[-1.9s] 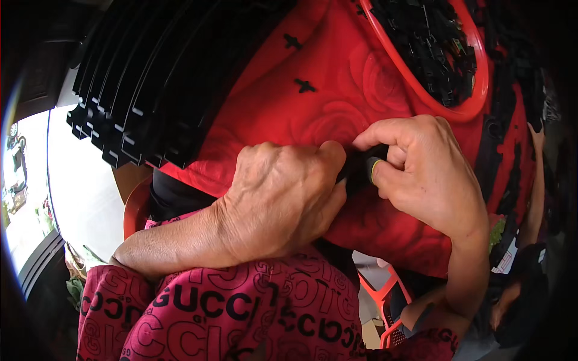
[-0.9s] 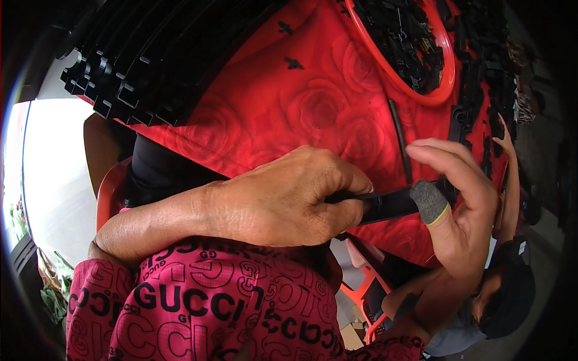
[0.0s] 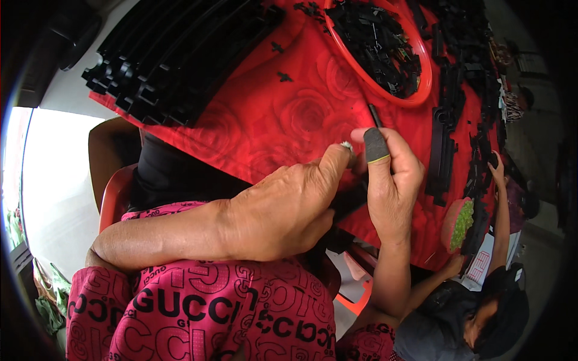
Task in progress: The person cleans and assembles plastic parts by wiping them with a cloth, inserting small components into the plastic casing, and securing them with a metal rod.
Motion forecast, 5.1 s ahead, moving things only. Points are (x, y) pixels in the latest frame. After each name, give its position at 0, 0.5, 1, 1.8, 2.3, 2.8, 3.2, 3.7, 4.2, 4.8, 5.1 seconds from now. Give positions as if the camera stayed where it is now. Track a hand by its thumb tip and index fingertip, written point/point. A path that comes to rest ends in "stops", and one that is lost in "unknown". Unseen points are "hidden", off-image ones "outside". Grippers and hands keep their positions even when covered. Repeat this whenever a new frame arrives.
long black plastic casing: (348, 199) (336, 195) (351, 182) (312, 183) (310, 181) (315, 183) (320, 187) (326, 189) (323, 200) (317, 189) (321, 190)
left hand: (322, 210)/(340, 159) (301, 215)/(318, 203) (302, 196)/(331, 188) (274, 188)/(286, 169) (277, 185)/(285, 168) (283, 192)/(289, 172) (293, 195)/(292, 176) (296, 204)/(299, 176) (301, 219)/(301, 193) (288, 214)/(293, 191) (292, 212)/(305, 186)
right hand: (369, 136)/(353, 136) (369, 128)/(352, 116) (381, 140)/(362, 132) (387, 166)/(379, 151) (343, 192)/(331, 187) (348, 196)/(339, 188) (346, 204)/(344, 189) (344, 199)/(345, 188) (335, 207)/(335, 201) (317, 203)/(316, 198) (323, 205)/(325, 195)

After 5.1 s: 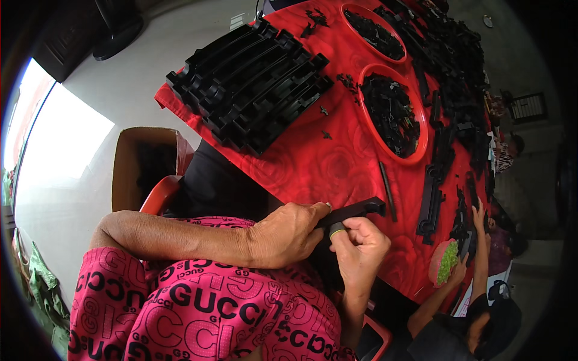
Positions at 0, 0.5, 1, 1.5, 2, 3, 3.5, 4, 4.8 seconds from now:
long black plastic casing: (336, 218) (341, 216) (344, 219) (349, 229) (344, 218) (333, 225) (328, 226) (328, 227) (334, 229)
left hand: (311, 233)/(322, 214) (320, 233)/(331, 210) (323, 233)/(334, 215) (334, 240)/(342, 239) (332, 236)/(338, 216) (318, 244)/(317, 224) (319, 242)/(306, 239) (311, 242)/(308, 233) (316, 243)/(319, 230)
right hand: (336, 229)/(339, 221) (336, 233)/(339, 224) (339, 236)/(343, 227) (357, 240)/(353, 231) (342, 230)/(346, 222) (343, 240)/(352, 227) (335, 239)/(346, 230) (337, 234)/(345, 230) (347, 230)/(352, 230)

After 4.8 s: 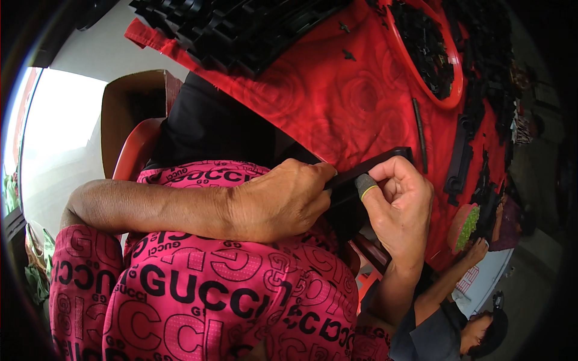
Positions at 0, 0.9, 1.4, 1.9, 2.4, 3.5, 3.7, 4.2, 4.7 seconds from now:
long black plastic casing: (349, 180) (350, 138) (347, 134) (365, 140) (367, 126) (350, 165) (352, 159) (347, 161) (345, 177)
dark metal rod: (421, 134) (421, 134) (427, 123) (421, 123) (410, 138) (397, 224) (388, 228) (368, 214) (367, 223)
left hand: (325, 198)/(329, 180) (321, 145)/(313, 132) (332, 130)/(316, 115) (342, 171)/(353, 140) (349, 142)/(360, 132) (363, 121)/(368, 113) (361, 118)/(373, 104) (354, 122)/(375, 104) (354, 170)/(352, 113)
right hand: (365, 182)/(372, 182) (401, 156)/(409, 143) (411, 134)/(422, 124) (421, 132)/(427, 122) (406, 147)/(412, 131) (386, 262)/(374, 228) (364, 266)/(359, 219) (356, 244)/(366, 208) (363, 240)/(366, 215)

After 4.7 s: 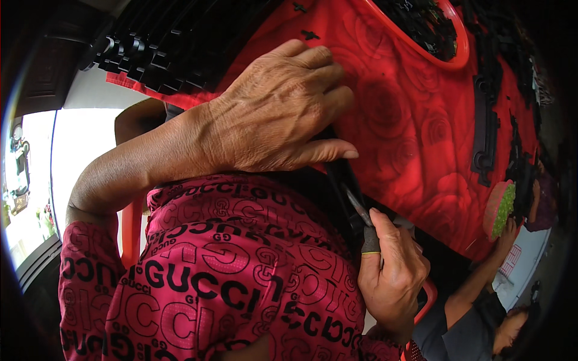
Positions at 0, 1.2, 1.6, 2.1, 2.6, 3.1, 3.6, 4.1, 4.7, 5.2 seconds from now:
long black plastic casing: (340, 171) (339, 183) (342, 189) (339, 184) (332, 184) (336, 190) (333, 192) (336, 193) stops
left hand: (347, 162)/(337, 98) (342, 184)/(331, 125) (346, 189)/(333, 127) (344, 186)/(329, 123) (308, 160)/(331, 149) (319, 159)/(326, 154) (315, 162)/(326, 158) (319, 159)/(327, 160) (315, 162)/(326, 160) (313, 162)/(328, 161)
right hand: (376, 238)/(377, 210) (370, 253)/(376, 216) (364, 252)/(375, 231) (362, 248)/(372, 230) (365, 248)/(376, 234) (369, 256)/(376, 235) (370, 250)/(377, 242) (371, 257)/(384, 239) (376, 251)/(387, 242) (370, 250)/(381, 245)

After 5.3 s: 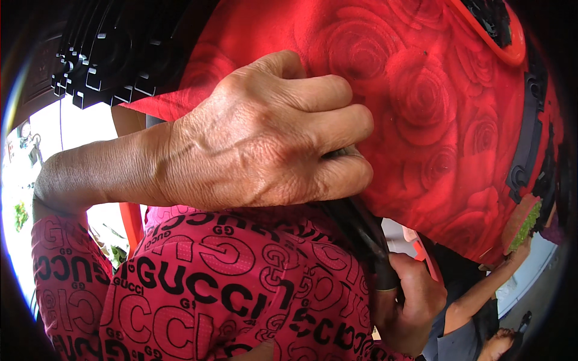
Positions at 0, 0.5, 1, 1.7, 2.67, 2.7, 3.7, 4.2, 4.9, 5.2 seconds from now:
long black plastic casing: (341, 208) (344, 211) (342, 198) (374, 183) (376, 166) (378, 169) (371, 169) (374, 170) (384, 146) (378, 132)
dark metal rod: (379, 252) (378, 246) (386, 274) (465, 107) stops
left hand: (316, 161)/(332, 166) (319, 163)/(333, 172) (316, 163)/(333, 154) (301, 174)/(353, 121) (350, 188)/(348, 157) (350, 188)/(348, 158) (337, 192)/(351, 164) (341, 188)/(351, 156) (354, 170)/(361, 126) (356, 164)/(358, 123)
right hand: (380, 265)/(391, 262) (378, 255)/(388, 252) (398, 274)/(404, 271) (497, 138)/(503, 116) (462, 223)/(463, 197) (442, 215)/(449, 189) (406, 187)/(403, 178) (428, 227)/(433, 197) (361, 211)/(380, 205) (342, 191)/(378, 156)

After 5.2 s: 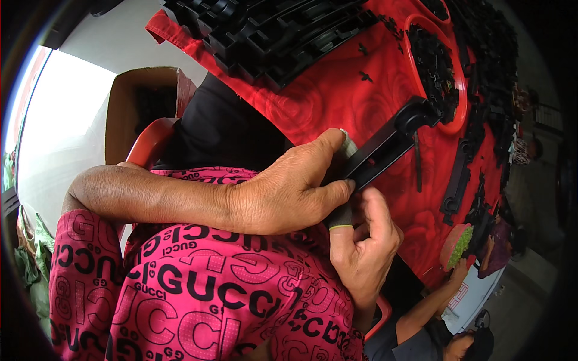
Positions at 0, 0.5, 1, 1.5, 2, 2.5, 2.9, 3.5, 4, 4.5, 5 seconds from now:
long black plastic casing: (359, 168) (347, 179) (354, 187) (352, 185) (369, 197) (377, 199) (372, 199) (375, 198) (374, 202) (377, 201) (371, 203)
left hand: (344, 188)/(344, 162) (383, 110)/(366, 84) (319, 184)/(320, 175) (327, 186)/(330, 171) (339, 198)/(346, 185) (342, 203)/(349, 192) (342, 207)/(351, 191) (337, 205)/(354, 191) (351, 216)/(358, 195) (346, 210)/(356, 195) (344, 208)/(352, 198)
right hand: (331, 208)/(356, 185) (369, 215)/(373, 196) (407, 206)/(414, 198) (377, 194)/(387, 189) (421, 229)/(425, 221) (394, 231)/(404, 217) (383, 211)/(394, 208) (382, 214)/(393, 212) (396, 217)/(403, 218) (387, 212)/(396, 213) (378, 213)/(392, 216)

